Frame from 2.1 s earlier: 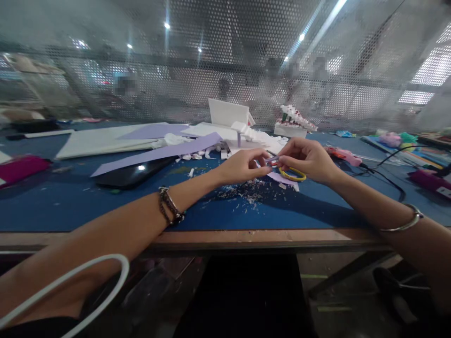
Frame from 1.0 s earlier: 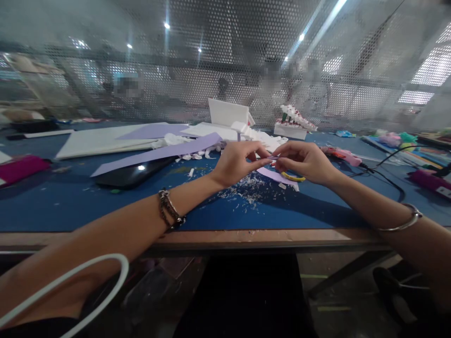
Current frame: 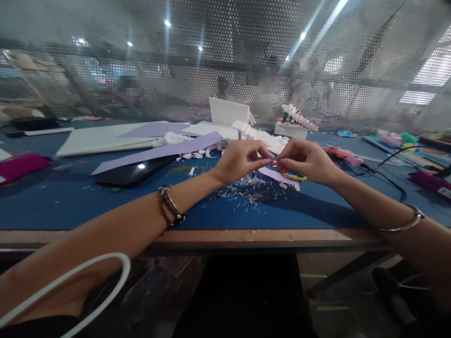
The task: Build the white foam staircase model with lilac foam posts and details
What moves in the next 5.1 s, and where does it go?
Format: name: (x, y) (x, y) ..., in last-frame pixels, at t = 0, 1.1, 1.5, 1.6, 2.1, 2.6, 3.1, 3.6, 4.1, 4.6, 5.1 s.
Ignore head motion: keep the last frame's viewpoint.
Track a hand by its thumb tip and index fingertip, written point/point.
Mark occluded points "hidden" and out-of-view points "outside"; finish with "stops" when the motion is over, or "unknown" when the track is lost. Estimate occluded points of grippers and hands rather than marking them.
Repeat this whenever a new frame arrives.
right hand: (279, 162)/(283, 161) (279, 161)/(277, 159) (280, 160)/(287, 150) (280, 159)/(288, 150) (284, 146)/(289, 156) (277, 161)/(271, 155) (276, 162)/(276, 161) (277, 161)/(271, 157) (277, 160)/(280, 162) (290, 142)/(295, 155) (277, 162)/(268, 160)

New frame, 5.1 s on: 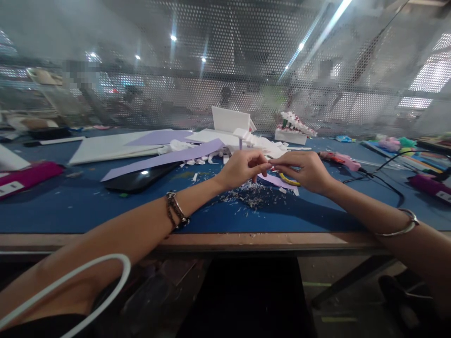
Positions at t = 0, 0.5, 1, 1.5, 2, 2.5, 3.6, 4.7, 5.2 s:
small lilac foam post: (271, 164) (273, 165) (272, 166) (270, 165) (273, 165) (269, 158) (272, 177) (259, 147) (244, 167)
white foam model with lilac posts: (242, 141) (242, 141) (242, 141) (242, 141) (242, 141) (242, 141) (241, 145) (230, 156) (227, 173)
left hand: (275, 167)/(266, 171) (275, 168)/(265, 171) (276, 168)/(266, 172) (273, 169)/(265, 170) (274, 168)/(267, 171) (271, 162)/(263, 162) (244, 144)/(246, 114) (234, 155)/(224, 143) (232, 165)/(222, 153)
right hand: (276, 168)/(268, 166) (274, 168)/(279, 166) (275, 168)/(275, 169) (275, 170)/(273, 169) (275, 166)/(276, 170) (280, 161)/(271, 158) (274, 179)/(271, 180) (257, 152)/(253, 154) (241, 172)/(245, 174)

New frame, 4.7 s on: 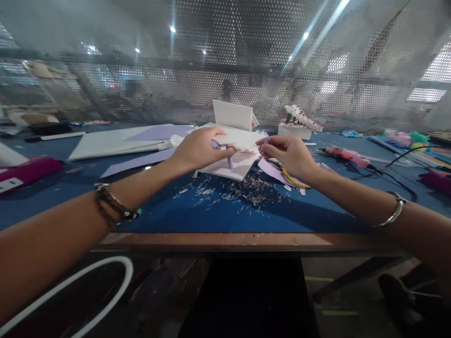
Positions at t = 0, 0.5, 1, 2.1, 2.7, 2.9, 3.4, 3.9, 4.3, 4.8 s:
small lilac foam post: (263, 142) (247, 163) (246, 165) (246, 166) (248, 165) (251, 166) (249, 166) (250, 165) (262, 172) (256, 171)
white foam model with lilac posts: (233, 152) (230, 169) (229, 170) (229, 171) (229, 170) (231, 172) (231, 172) (231, 171) (232, 171) (224, 176)
left hand: (237, 150)/(226, 138) (234, 161)/(224, 148) (234, 164)/(225, 149) (236, 166)/(227, 150) (229, 166)/(234, 145) (230, 159)/(235, 149) (229, 164)/(233, 152) (230, 168)/(231, 140) (245, 163)/(240, 151) (223, 168)/(230, 157)
right hand: (260, 148)/(257, 150) (244, 168)/(248, 171) (244, 172)/(247, 173) (243, 172)/(246, 175) (246, 172)/(248, 174) (248, 171)/(249, 174) (248, 171)/(248, 173) (249, 172)/(248, 174) (262, 176)/(260, 173) (282, 177)/(279, 178)

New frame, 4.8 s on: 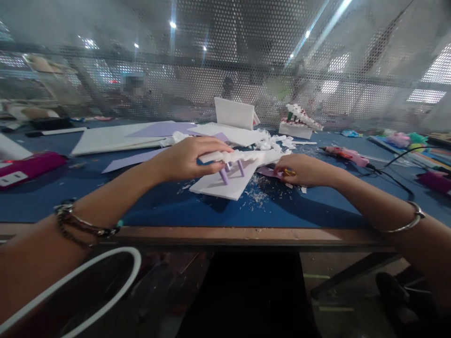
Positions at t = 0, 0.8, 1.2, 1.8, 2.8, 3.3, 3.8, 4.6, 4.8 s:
small lilac foam post: (257, 169) (246, 168) (257, 168) (286, 138) (282, 161) (274, 151) stops
white foam model with lilac posts: (227, 173) (231, 176) (233, 173) (246, 183) stops
pink hot glue gun: (347, 155) (347, 155) (347, 155) (347, 155) (342, 131) (338, 106) (330, 111) (326, 114) (326, 113)
left hand: (225, 165)/(232, 155) (238, 167)/(239, 156) (239, 170)/(237, 154) (298, 148)/(291, 142) (279, 167)/(281, 162) (275, 155)/(268, 154) (277, 155)/(269, 156) stops
right hand: (282, 175)/(280, 176) (247, 175)/(247, 177) (258, 175)/(259, 177) (278, 150)/(277, 154) unknown

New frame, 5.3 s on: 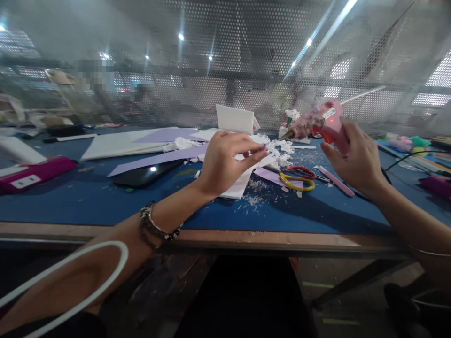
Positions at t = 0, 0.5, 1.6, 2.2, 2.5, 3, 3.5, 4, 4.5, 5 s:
pink hot glue gun: (320, 121) (316, 120) (315, 122) (318, 119) (325, 115) (327, 114) (323, 121) (306, 135) (301, 133) (310, 127)
left hand: (270, 154)/(264, 154) (273, 161)/(265, 162) (274, 159)/(266, 160) (271, 157)/(267, 157) (270, 155)/(266, 155) (268, 160)/(265, 159) (265, 139)/(260, 142) (271, 140)/(270, 148) (273, 141)/(272, 145) (275, 147)/(274, 150)
right hand: (320, 146)/(332, 127) (316, 149)/(329, 126) (314, 150)/(327, 130) (315, 151)/(333, 123) (321, 146)/(342, 118) (324, 142)/(342, 119) (320, 138)/(330, 129) (303, 145)/(313, 137) (301, 145)/(305, 136) (310, 138)/(318, 129)

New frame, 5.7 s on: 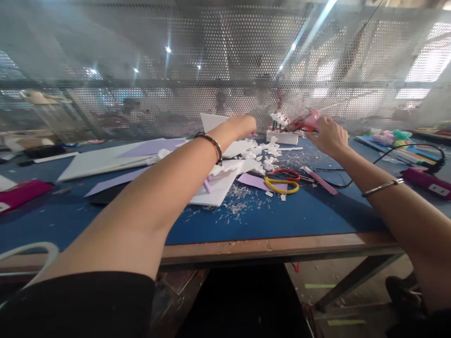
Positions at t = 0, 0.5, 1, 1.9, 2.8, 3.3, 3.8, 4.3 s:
pink hot glue gun: (307, 121) (319, 124) (324, 121) (313, 125) (309, 126) (318, 124) stops
left hand: (250, 135)/(251, 137) (250, 139)/(251, 142) (255, 143)/(257, 142) (262, 148)/(265, 148) (275, 155)/(280, 156) (269, 159)/(273, 160) (277, 152)/(281, 152) (274, 155)/(274, 153)
right hand: (305, 134)/(317, 125) (317, 136)/(330, 126) (322, 136)/(335, 125) (319, 132)/(324, 140) (315, 132)/(327, 141) (323, 128)/(334, 139) stops

